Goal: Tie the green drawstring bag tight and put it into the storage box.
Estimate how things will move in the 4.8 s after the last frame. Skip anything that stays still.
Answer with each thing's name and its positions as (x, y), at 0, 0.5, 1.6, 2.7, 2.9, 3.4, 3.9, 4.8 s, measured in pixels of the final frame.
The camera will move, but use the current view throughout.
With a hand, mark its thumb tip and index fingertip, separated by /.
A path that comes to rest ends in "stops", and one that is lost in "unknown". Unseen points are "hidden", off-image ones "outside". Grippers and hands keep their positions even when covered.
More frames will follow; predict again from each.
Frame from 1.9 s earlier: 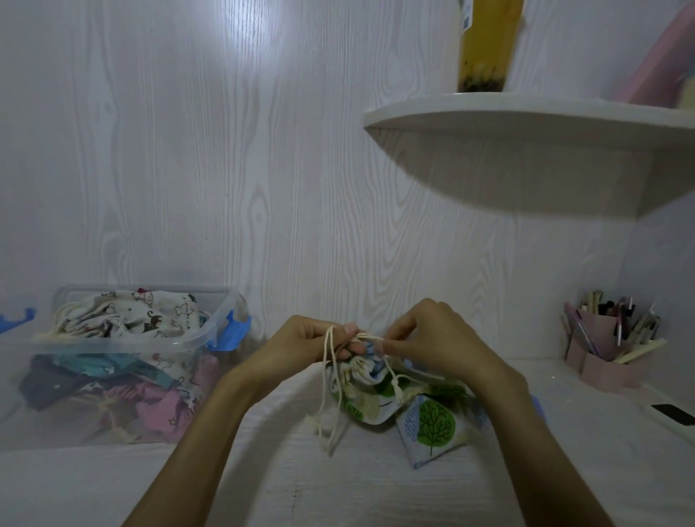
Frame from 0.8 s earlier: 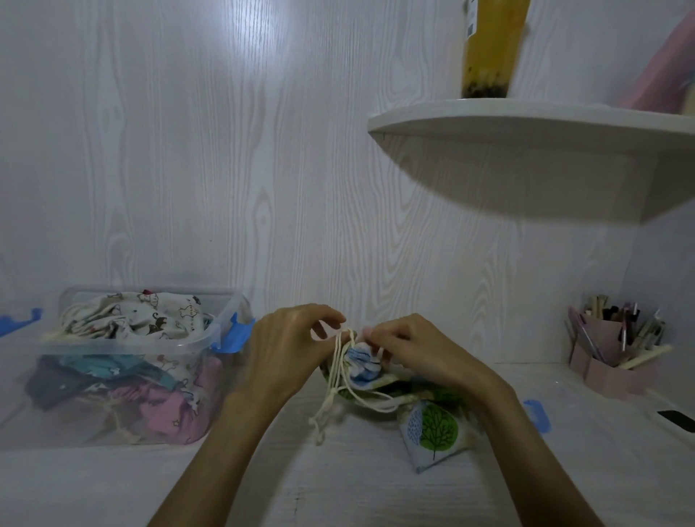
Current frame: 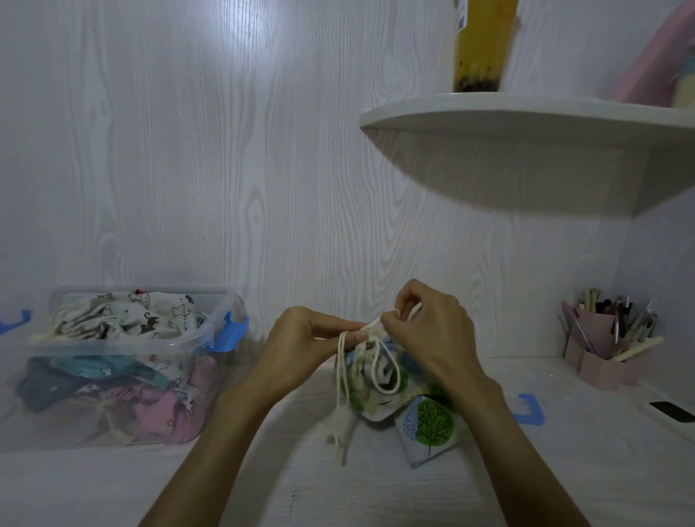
green tree-print drawstring bag: (410, 398) (412, 396) (404, 388) (404, 397) (425, 376) (400, 393) (398, 394) (407, 405)
left hand: (364, 336)/(367, 323) (357, 340)/(360, 330) (327, 297)/(338, 304) (321, 325)/(323, 347) (313, 325)/(317, 351) (295, 312)/(311, 306) (320, 305)/(339, 313) (359, 344)/(377, 368)
right hand: (387, 313)/(393, 316) (406, 309)/(397, 295) (372, 298)/(372, 310) (349, 325)/(347, 333) (326, 340)/(327, 347) (351, 332)/(347, 339) (355, 343)/(375, 366) (367, 355)/(348, 347)

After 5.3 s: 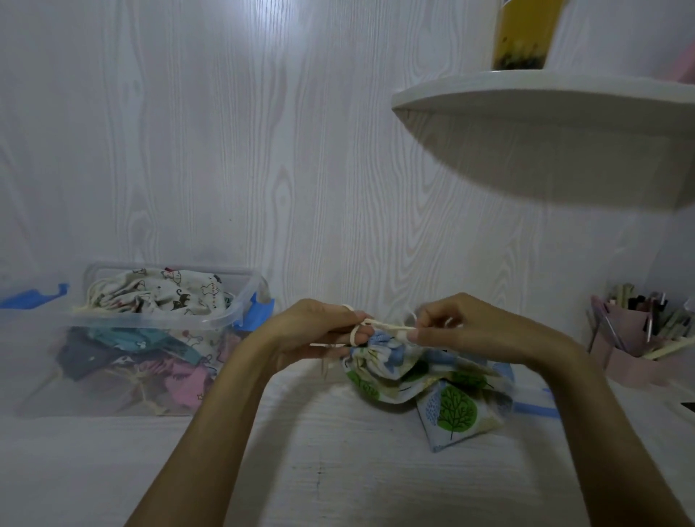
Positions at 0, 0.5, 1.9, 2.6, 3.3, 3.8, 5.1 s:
green tree-print drawstring bag: (429, 384) (431, 384) (432, 385) (430, 383) (426, 373) (438, 380) (340, 433)
left hand: (364, 314)/(372, 328) (367, 309)/(375, 315) (372, 337)/(380, 320) (379, 311)/(376, 305) (352, 297)/(349, 300) (355, 314)/(351, 302) (306, 365)/(295, 372)
right hand: (401, 333)/(417, 349) (425, 336)/(393, 317) (372, 331)/(363, 326) (377, 317)/(367, 315) (395, 295)/(392, 303) (414, 343)/(407, 336) (391, 444)/(361, 387)

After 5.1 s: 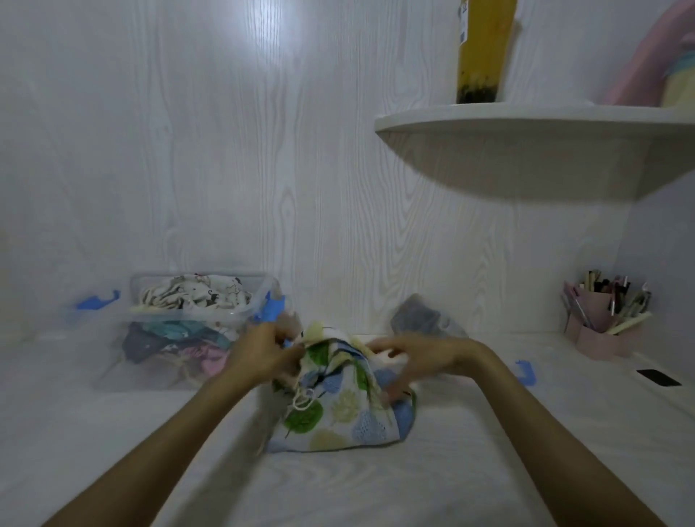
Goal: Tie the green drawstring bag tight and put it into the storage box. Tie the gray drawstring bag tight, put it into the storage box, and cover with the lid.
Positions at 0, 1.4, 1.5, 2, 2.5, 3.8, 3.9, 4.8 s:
green tree-print drawstring bag: (339, 397) (182, 288) (184, 291) (196, 287) (165, 288) stops
gray drawstring bag: (424, 319) (424, 319) (424, 319) (424, 319) (408, 323) (326, 374) (326, 372) (328, 381)
left hand: (310, 345)/(302, 351) (176, 300)/(181, 288) (178, 302)/(183, 295) (167, 261)/(175, 253) (370, 337)/(374, 338) (310, 348)/(306, 370) (299, 348)/(309, 366) (221, 356)/(239, 367)
right hand: (376, 399)/(354, 360) (196, 304)/(190, 289) (202, 309)/(191, 293) (221, 300)/(219, 292) (414, 322)/(420, 305) (365, 331)/(362, 346) (348, 355)/(358, 358) (435, 334)/(437, 354)

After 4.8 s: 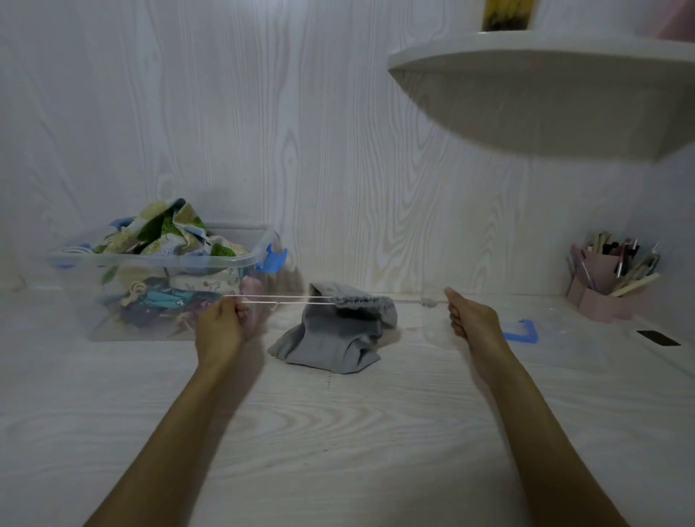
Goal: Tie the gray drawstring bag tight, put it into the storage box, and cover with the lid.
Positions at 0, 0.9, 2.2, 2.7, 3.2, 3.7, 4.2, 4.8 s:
gray drawstring bag: (337, 329) (360, 334) (366, 274) (367, 280) (349, 282) (350, 280) (381, 304) (365, 296)
left hand: (225, 305)/(244, 316) (352, 306)/(345, 322) (336, 230)/(343, 248) (350, 266)/(353, 278) (335, 254)/(336, 263) (347, 234)/(361, 240) (385, 300)/(391, 314) (373, 260)/(375, 284)
right hand: (444, 289)/(446, 307) (393, 321)/(390, 330) (396, 235)/(399, 253) (384, 229)/(384, 250) (345, 284)/(354, 300) (354, 293)/(360, 307) (374, 241)/(392, 268) (370, 280)/(368, 278)

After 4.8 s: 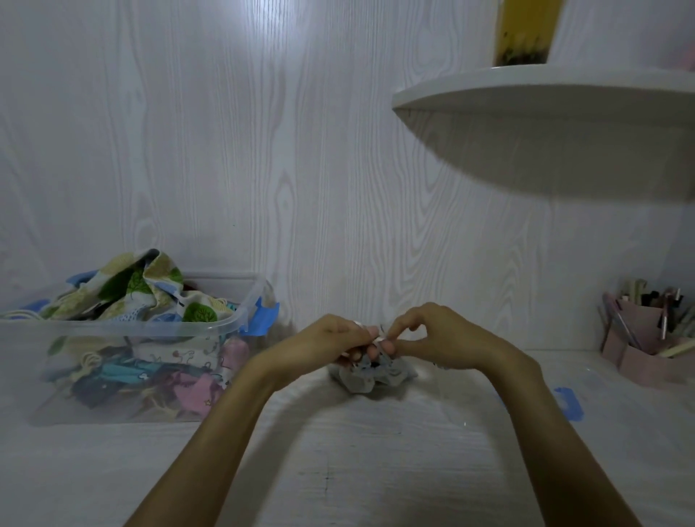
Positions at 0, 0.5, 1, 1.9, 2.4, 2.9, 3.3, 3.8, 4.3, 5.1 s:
gray drawstring bag: (371, 371) (361, 366) (364, 363) (357, 365) (360, 366) (361, 370) (361, 352) (358, 371) (362, 370) (354, 357)
left hand: (380, 325)/(384, 357) (367, 328)/(375, 328) (364, 323)/(369, 317) (355, 310)/(353, 301) (357, 314)/(356, 308) (362, 319)/(362, 314) (340, 294)/(346, 298) (333, 289)/(353, 310) (350, 296)/(358, 323) (325, 293)/(336, 296)
right hand: (377, 348)/(374, 344) (391, 345)/(386, 370) (365, 332)/(370, 330) (363, 321)/(357, 328) (377, 307)/(373, 305) (386, 328)/(380, 291) (374, 310)/(371, 311) (367, 314)/(368, 327) (376, 304)/(374, 317) (363, 323)/(362, 341)

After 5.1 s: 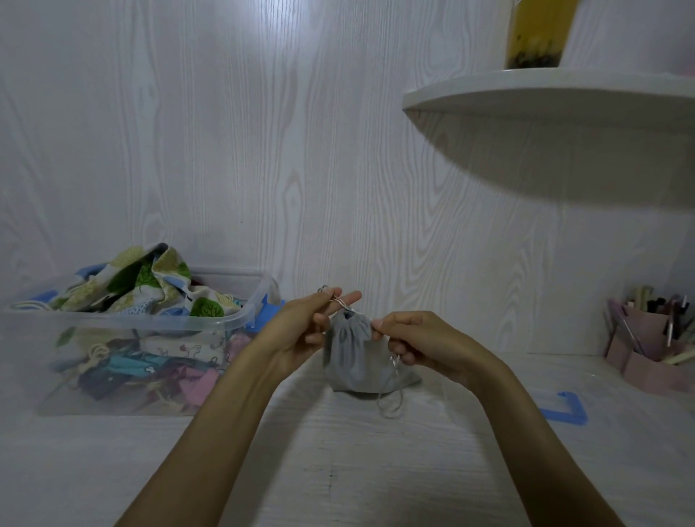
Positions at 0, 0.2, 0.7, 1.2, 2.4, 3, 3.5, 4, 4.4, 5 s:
gray drawstring bag: (361, 356) (362, 365) (378, 406) (369, 393) (368, 375) (369, 364) (364, 358) (365, 350) (361, 374) (359, 386)
left hand: (333, 292)/(343, 295) (336, 305)/(348, 311) (407, 376)/(413, 393) (383, 340)/(387, 366) (374, 340)/(384, 322) (366, 317)/(368, 302) (361, 301)/(361, 294) (353, 300)/(352, 299) (340, 325)/(335, 331) (373, 383)/(338, 340)
right hand: (370, 322)/(368, 341) (379, 342)/(382, 358) (381, 308)/(397, 341) (395, 368)/(377, 362) (380, 332)/(366, 325) (372, 311)/(367, 318) (368, 305)/(358, 305) (388, 289)/(389, 296) (377, 331)/(378, 334) (376, 375)/(376, 348)

